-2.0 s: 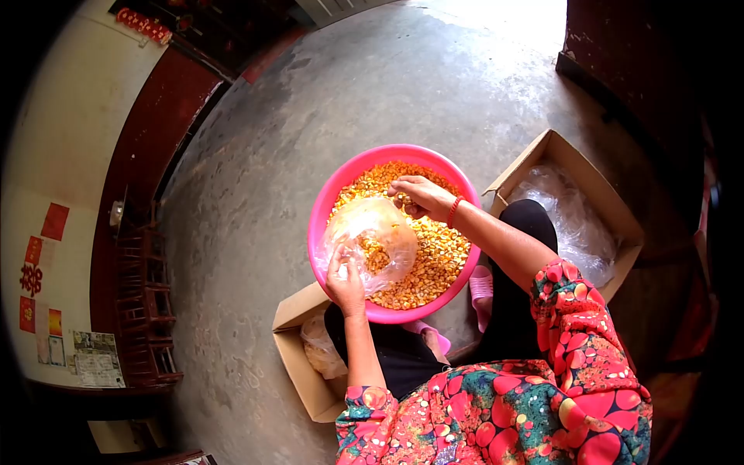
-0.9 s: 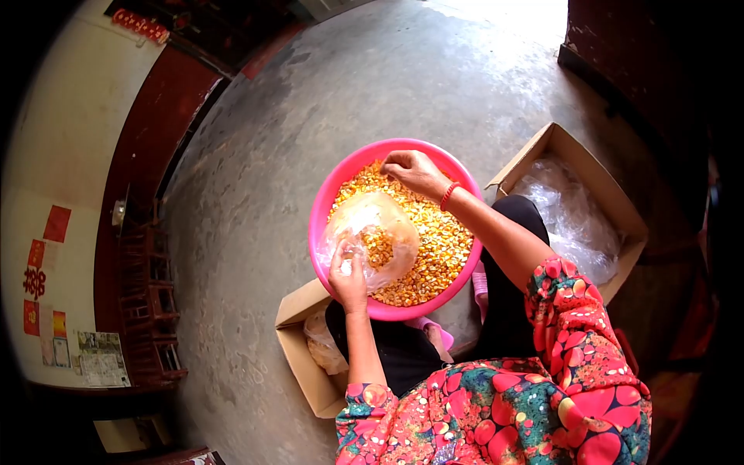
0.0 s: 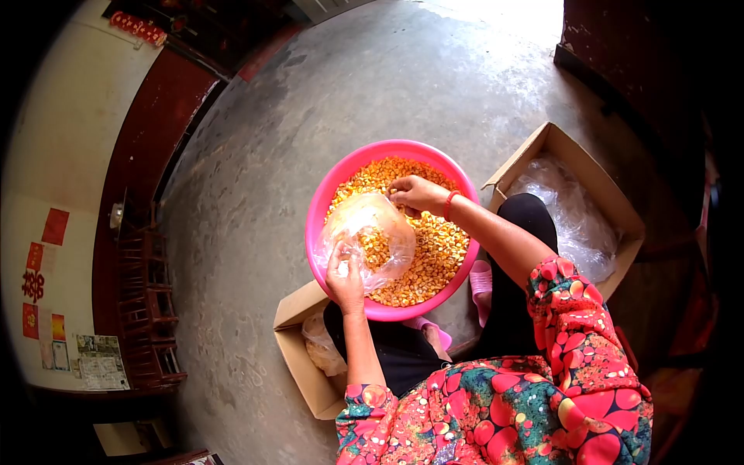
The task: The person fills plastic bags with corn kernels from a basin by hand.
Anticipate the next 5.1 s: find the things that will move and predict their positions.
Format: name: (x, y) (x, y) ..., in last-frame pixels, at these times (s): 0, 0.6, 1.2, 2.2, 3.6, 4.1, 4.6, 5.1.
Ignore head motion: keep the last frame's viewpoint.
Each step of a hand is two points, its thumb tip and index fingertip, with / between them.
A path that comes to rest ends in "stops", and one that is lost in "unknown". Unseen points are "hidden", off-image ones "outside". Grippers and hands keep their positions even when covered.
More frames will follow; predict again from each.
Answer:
right hand: (389, 197)/(387, 203) (357, 221)/(363, 235) (353, 227)/(348, 233) (404, 218)/(408, 218) (367, 216)/(363, 219) (417, 194)/(416, 191) (401, 219)/(405, 218) (365, 206)/(367, 220)

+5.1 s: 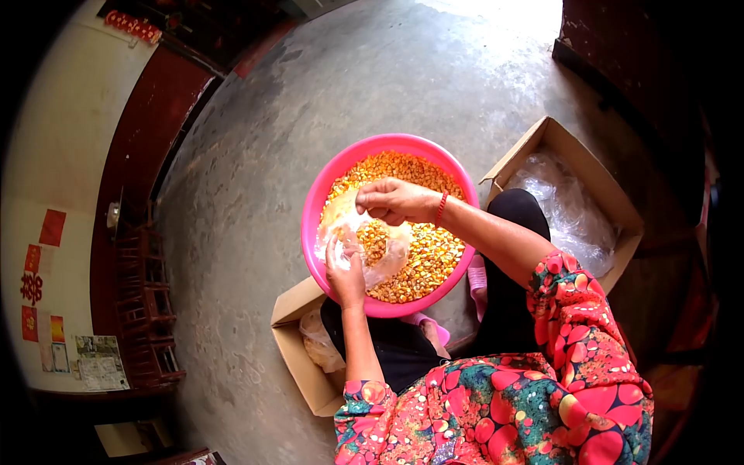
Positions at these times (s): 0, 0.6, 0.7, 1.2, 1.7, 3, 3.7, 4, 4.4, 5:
left hand: (356, 254)/(336, 237) (339, 258)/(329, 238) (338, 260)/(330, 238) (330, 258)/(325, 239) (329, 255)/(326, 239) (333, 254)/(331, 238) stops
right hand: (360, 201)/(362, 215) (352, 242)/(346, 240) (351, 243)/(347, 248) (402, 182)/(400, 178) (392, 205)/(396, 207) (352, 218)/(351, 226) (401, 207)/(407, 208) (384, 202)/(387, 211) (373, 174)/(378, 187) (352, 234)/(346, 234)

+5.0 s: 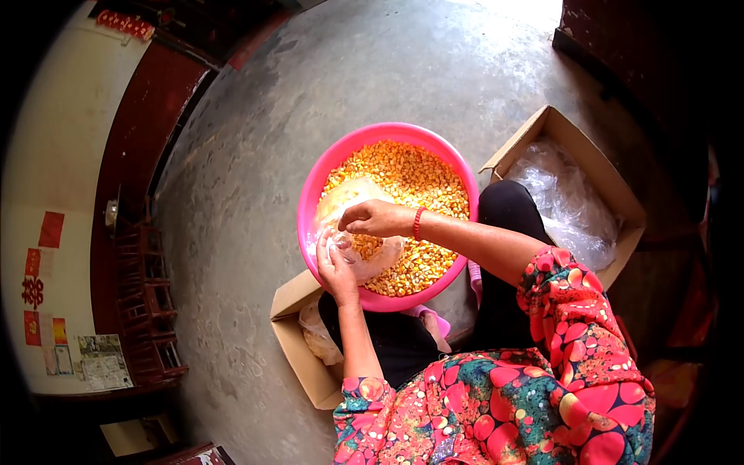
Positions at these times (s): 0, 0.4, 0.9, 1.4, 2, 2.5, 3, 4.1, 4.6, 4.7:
left hand: (332, 245)/(329, 229) (331, 247)/(327, 232) (330, 247)/(327, 230) (330, 246)/(327, 231) (331, 247)/(329, 232) (333, 247)/(330, 231) (331, 247)/(329, 231) (358, 246)/(336, 232) (336, 248)/(336, 240) (337, 249)/(337, 242)
right hand: (347, 228)/(342, 228) (352, 189)/(347, 197) (402, 185)/(401, 182) (379, 191)/(378, 192) (344, 210)/(345, 221) (345, 233)/(342, 238) (405, 172)/(405, 170) (347, 190)/(347, 204) (360, 238)/(351, 233) (364, 247)/(354, 240)

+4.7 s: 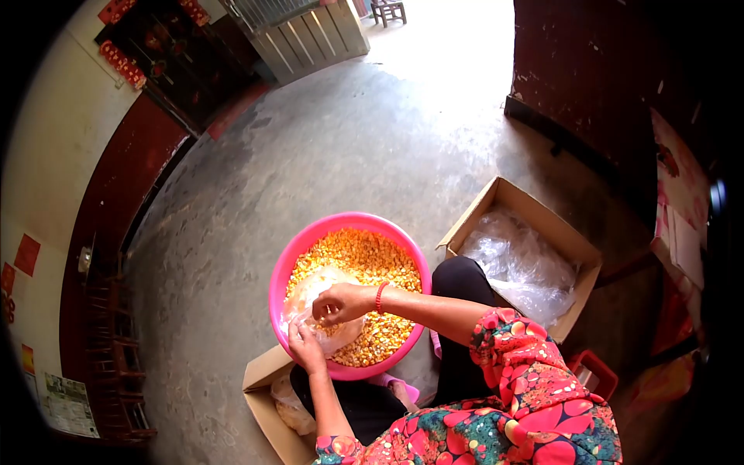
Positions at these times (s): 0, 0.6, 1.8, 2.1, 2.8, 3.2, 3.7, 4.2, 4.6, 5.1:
right hand: (328, 322)/(318, 317) (345, 320)/(342, 314) (353, 280)/(356, 280) (339, 256)/(339, 264) (300, 299)/(298, 297) (318, 242)/(316, 241) (358, 267)/(358, 267) (347, 264)/(348, 266) (332, 244)/(334, 257) (310, 315)/(314, 312)

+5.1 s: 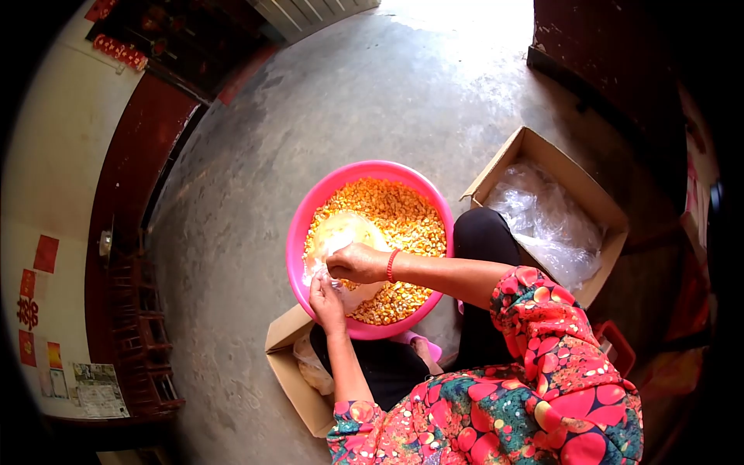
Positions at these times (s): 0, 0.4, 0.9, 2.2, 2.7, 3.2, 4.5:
right hand: (334, 274)/(338, 271) (330, 234)/(324, 232) (378, 222)/(381, 219) (317, 238)/(319, 244) (334, 273)/(337, 269) (379, 208)/(382, 211) (329, 211)/(329, 225)

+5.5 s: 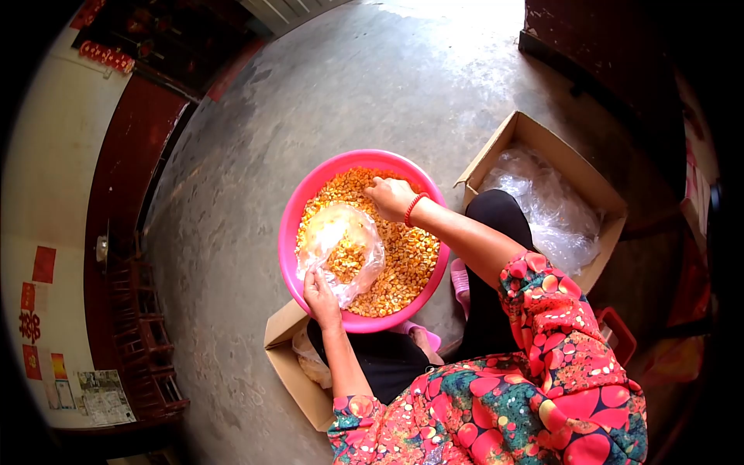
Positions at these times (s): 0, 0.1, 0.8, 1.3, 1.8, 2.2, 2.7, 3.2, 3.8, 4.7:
right hand: (376, 200)/(374, 199) (379, 203)/(377, 202) (362, 207)/(363, 210) (325, 191)/(325, 205) (326, 257)/(319, 257) (347, 176)/(346, 176) (368, 230)/(370, 225) (357, 211)/(359, 218) (315, 237)/(319, 248) (369, 198)/(364, 195)

